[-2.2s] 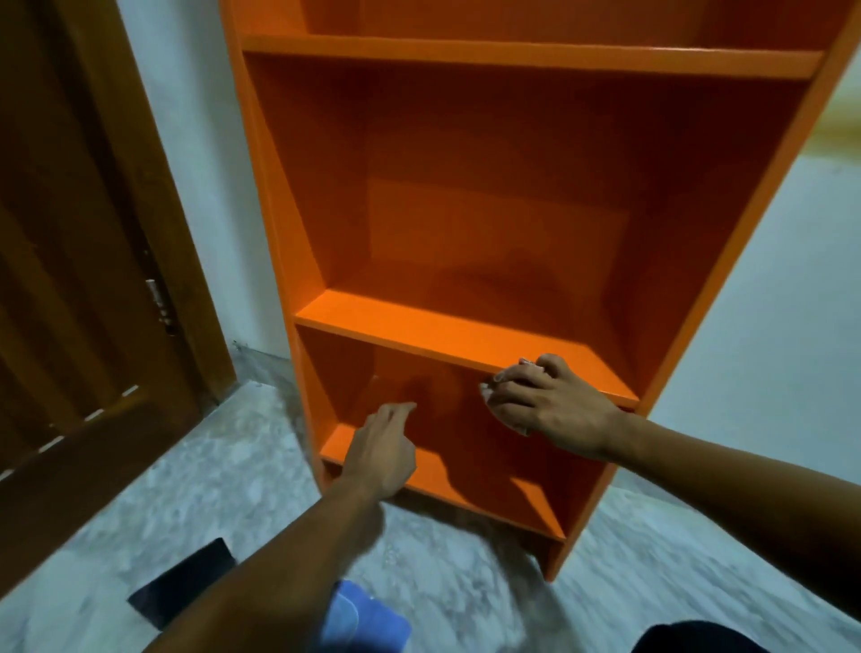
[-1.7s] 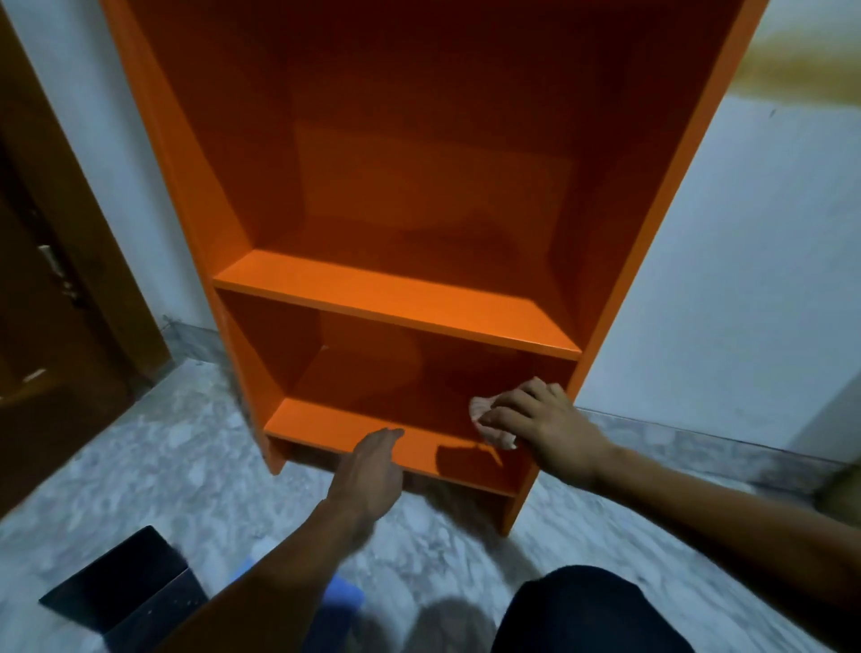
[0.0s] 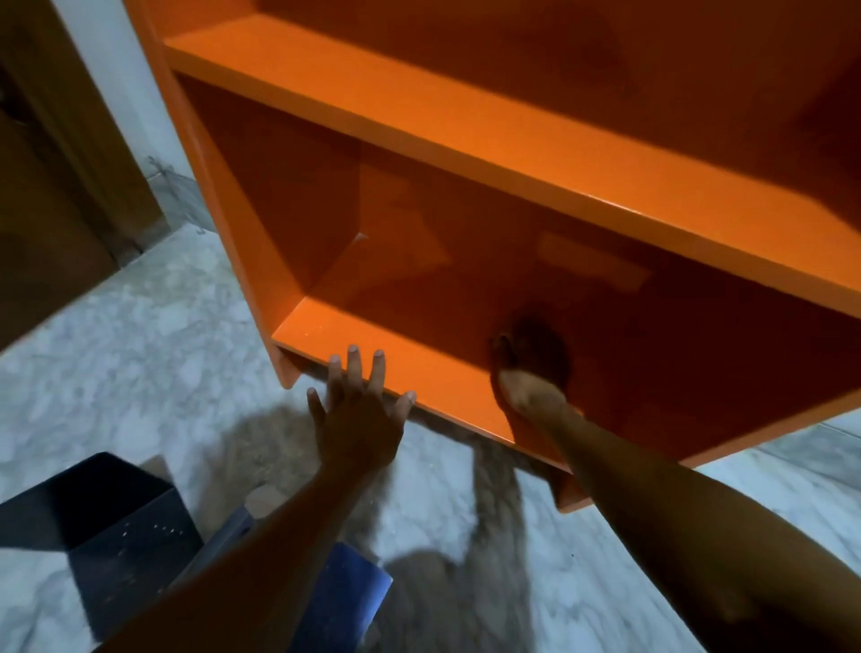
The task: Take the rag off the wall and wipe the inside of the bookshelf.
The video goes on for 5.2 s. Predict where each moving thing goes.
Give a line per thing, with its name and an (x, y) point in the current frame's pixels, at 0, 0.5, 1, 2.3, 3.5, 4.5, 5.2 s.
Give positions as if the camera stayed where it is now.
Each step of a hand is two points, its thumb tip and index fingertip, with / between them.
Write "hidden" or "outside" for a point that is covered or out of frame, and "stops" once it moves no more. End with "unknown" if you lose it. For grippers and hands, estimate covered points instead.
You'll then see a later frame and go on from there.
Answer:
red and white checked rag: (503, 350) (358, 407) (393, 310) (295, 317) (486, 425) (491, 539) (316, 517)
blue math textbook: (336, 592) (336, 592) (336, 592) (336, 592) (336, 592) (336, 592) outside
left hand: (411, 395)/(377, 353) (293, 381)/(286, 335) (266, 358)/(245, 303) (240, 356)/(250, 303) (345, 441)/(357, 406) (313, 569)/(322, 513) (215, 645)/(170, 591)
right hand: (498, 347)/(514, 326) (381, 414)/(359, 391) (385, 306)/(396, 278) (298, 338)/(300, 303) (526, 510)/(506, 485) (510, 555)/(504, 546) (329, 534)/(320, 516)

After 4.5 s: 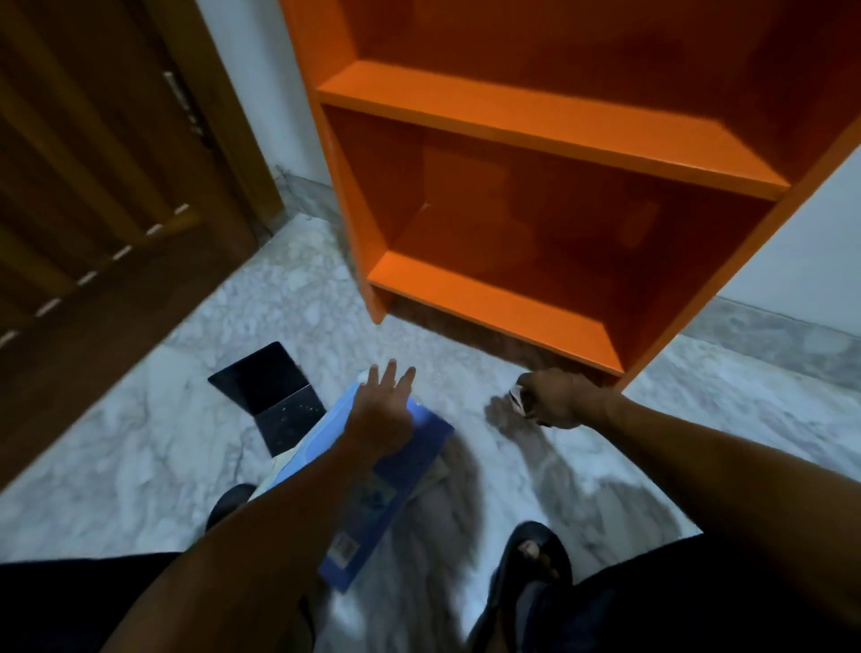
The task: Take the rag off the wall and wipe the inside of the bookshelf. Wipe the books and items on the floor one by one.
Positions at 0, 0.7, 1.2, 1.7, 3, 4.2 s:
red and white checked rag: (518, 399) (399, 375) (394, 317) (429, 138) (344, 164) (374, 362)
blue math textbook: (377, 482) (378, 473) (367, 456) (295, 304) (374, 315) (297, 256)
left hand: (398, 418)/(402, 392) (342, 459)/(313, 428) (324, 416)/(333, 402) (148, 240)/(180, 245) (250, 236)/(284, 234) (147, 224)/(184, 219)
right hand: (531, 407)/(528, 404) (407, 384)/(401, 376) (391, 303)/(382, 312) (429, 116)/(425, 110) (373, 199)/(348, 107) (349, 266)/(336, 250)

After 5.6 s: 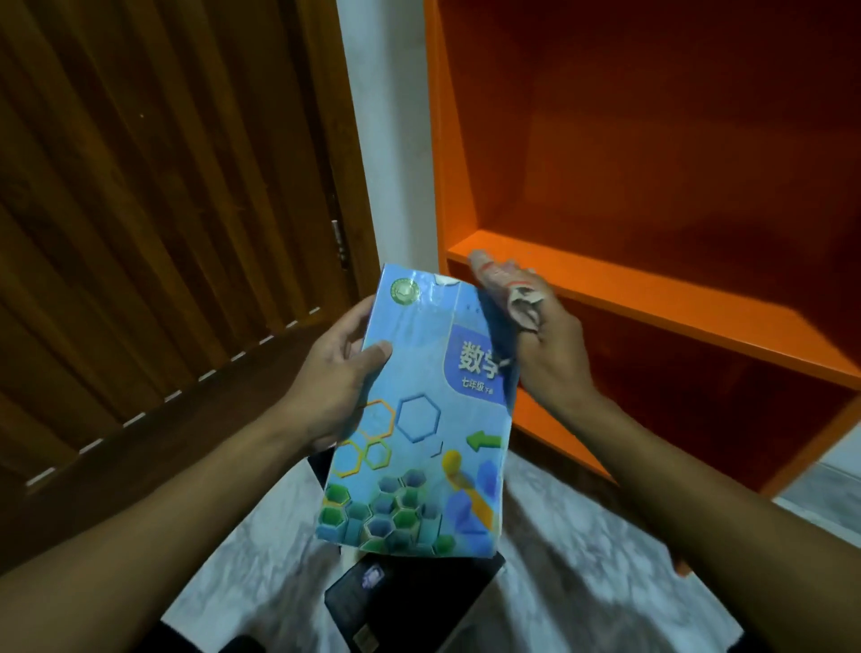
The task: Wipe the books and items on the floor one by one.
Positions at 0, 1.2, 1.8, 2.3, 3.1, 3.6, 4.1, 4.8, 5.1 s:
red and white checked rag: (514, 292) (447, 315) (375, 480) (473, 484) (549, 321) (581, 227) (591, 240) (534, 313) (517, 424)
blue math textbook: (424, 411) (418, 450) (363, 378) (373, 392) (436, 210) (497, 128) (533, 121) (518, 140) (518, 140)
left hand: (389, 345)/(394, 299) (406, 357)/(423, 324) (318, 325)/(330, 305) (345, 327)/(362, 303) (372, 264)/(376, 246) (468, 183)/(464, 182) (493, 179)/(491, 163) (442, 270)/(444, 263) (415, 457)/(409, 447)
right hand: (524, 330)/(503, 275) (445, 349)/(432, 300) (403, 481)/(362, 477) (435, 416)/(445, 390) (514, 248)/(526, 219) (581, 173)/(567, 156) (587, 189)/(576, 176) (536, 285)/(538, 275) (524, 408)/(512, 413)

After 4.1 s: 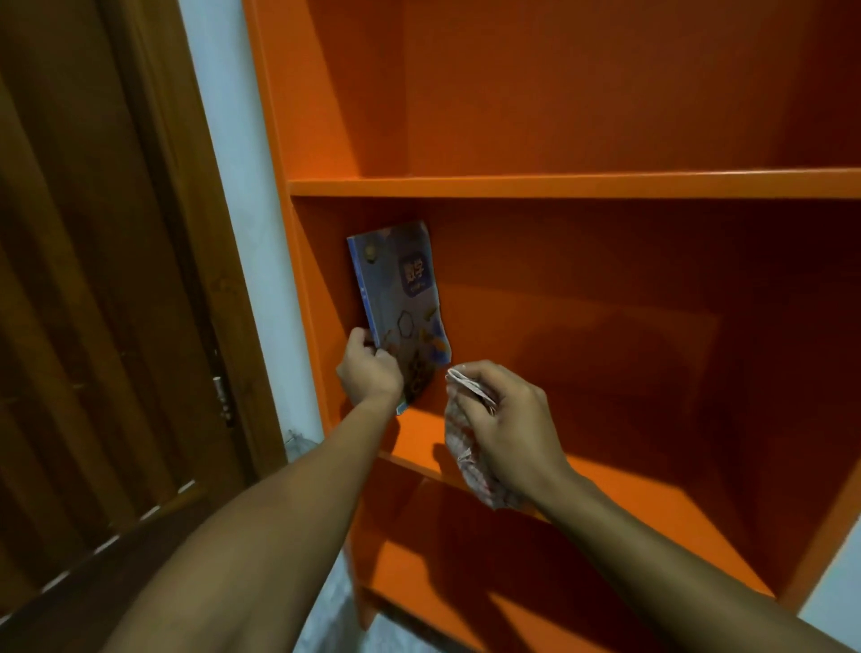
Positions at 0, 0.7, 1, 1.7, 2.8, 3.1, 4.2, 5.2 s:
red and white checked rag: (470, 444) (420, 534) outside outside outside outside (384, 610) (357, 602)
blue math textbook: (402, 310) (382, 345) stops
left hand: (372, 355)/(372, 336) (314, 474)/(317, 464) outside outside outside/(245, 599) outside/(238, 616) outside/(287, 634) outside
right hand: (459, 388)/(446, 375) (419, 498)/(420, 485) outside outside outside outside/(364, 639) outside/(346, 614) outside/(318, 581)

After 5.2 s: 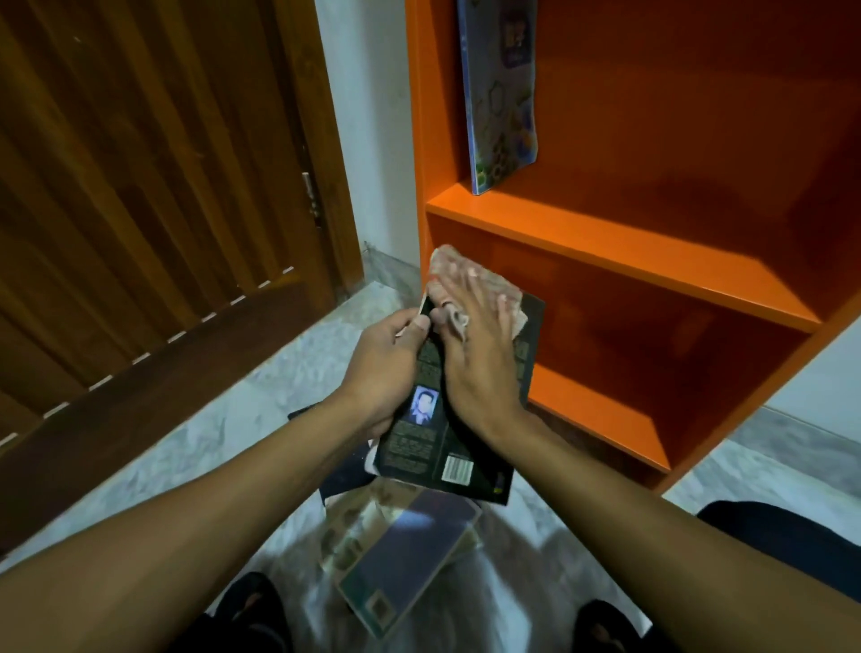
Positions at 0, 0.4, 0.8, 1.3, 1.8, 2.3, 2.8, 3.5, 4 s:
red and white checked rag: (470, 283) (393, 385) (453, 412) (479, 333) (428, 345) (573, 226) (427, 344) (511, 280) (396, 367)
black Cyber Law book: (451, 404) (384, 293) (368, 306) (400, 309) (406, 301) (449, 357) (386, 305) (427, 380) (386, 298)
left hand: (424, 321)/(447, 328) (327, 283)/(348, 275) (309, 286)/(331, 280) (421, 305)/(382, 241) (365, 283)/(345, 242) (393, 300)/(390, 257) (337, 270)/(332, 245) (397, 309)/(408, 287) (329, 277)/(336, 260)
right hand: (438, 312)/(438, 270) (394, 406)/(371, 391) (475, 357)/(446, 377) (440, 332)/(444, 321) (426, 357)/(407, 329) (572, 213)/(550, 205) (428, 385)/(405, 339) (508, 268)/(500, 255) (404, 377)/(392, 361)

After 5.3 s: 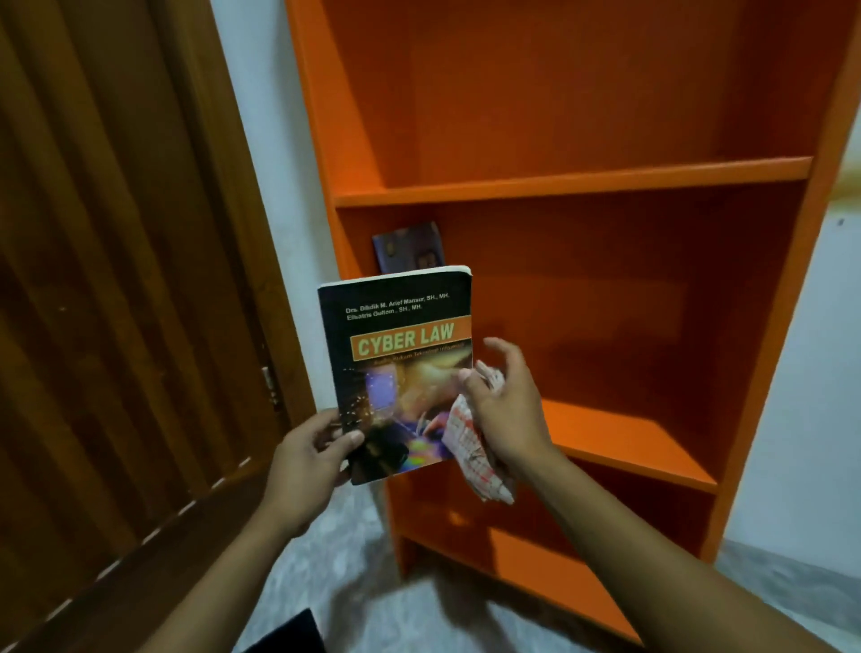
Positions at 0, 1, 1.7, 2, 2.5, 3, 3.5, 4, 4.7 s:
red and white checked rag: (475, 442) (497, 401) (466, 535) (431, 578) (425, 584) (445, 563) (481, 488) (408, 500) (428, 502)
black Cyber Law book: (400, 373) (430, 290) (421, 306) stops
white and purple illustrated book: outside outside outside outside outside outside (365, 630) (344, 583) (302, 620)
left hand: (353, 435)/(363, 415) (413, 337)/(406, 338) (379, 527)/(368, 506) outside outside outside (327, 529)/(336, 529) (305, 472)/(315, 466) (303, 500)/(314, 496)
right hand: (462, 367)/(475, 337) (492, 335)/(500, 315) (478, 514)/(466, 519) (436, 554)/(438, 567) (436, 552)/(433, 560) (456, 533)/(436, 545) (496, 460)/(484, 462) (420, 559)/(385, 510) (434, 474)/(421, 473)

